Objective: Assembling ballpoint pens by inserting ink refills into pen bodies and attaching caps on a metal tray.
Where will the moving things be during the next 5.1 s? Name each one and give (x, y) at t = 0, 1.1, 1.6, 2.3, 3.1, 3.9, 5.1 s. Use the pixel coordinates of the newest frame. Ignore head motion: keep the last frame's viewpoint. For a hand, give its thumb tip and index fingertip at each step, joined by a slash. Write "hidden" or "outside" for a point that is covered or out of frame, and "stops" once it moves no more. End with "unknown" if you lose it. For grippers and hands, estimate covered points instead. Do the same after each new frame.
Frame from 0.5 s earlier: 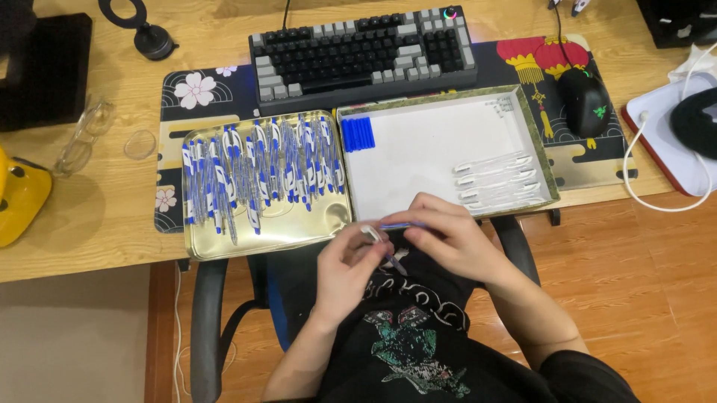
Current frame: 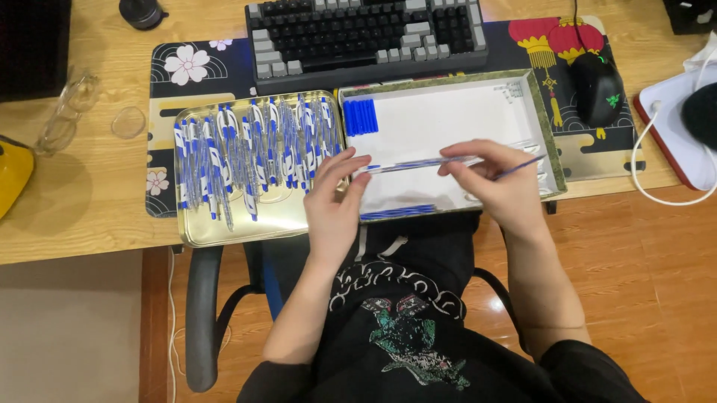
clear pen barrel with white clip: (412, 165) (480, 93) (504, 78) (494, 125) (496, 135) (498, 148) (498, 142)
blue ink refill: (387, 168) (399, 176) (407, 208) stops
thin blue rod: (515, 169) (492, 99) (502, 83) (489, 120) (499, 122) (504, 120) (602, 73)
blue and white ballpoint pen: (247, 185) (247, 185) (247, 185) (247, 185) (247, 185) (247, 185) (257, 157)
left hand: (370, 175)/(367, 165) (386, 186)/(393, 174) (402, 225)/(391, 217) (397, 229)/(391, 215) (397, 230)/(398, 209) (402, 228)/(401, 209) (255, 168)/(247, 162)
right hand: (448, 168)/(443, 150) (445, 106)/(450, 110) (496, 101)/(521, 101) (485, 139)/(506, 136) (493, 137)/(491, 134) (499, 138)/(500, 129) (600, 80)/(601, 65)

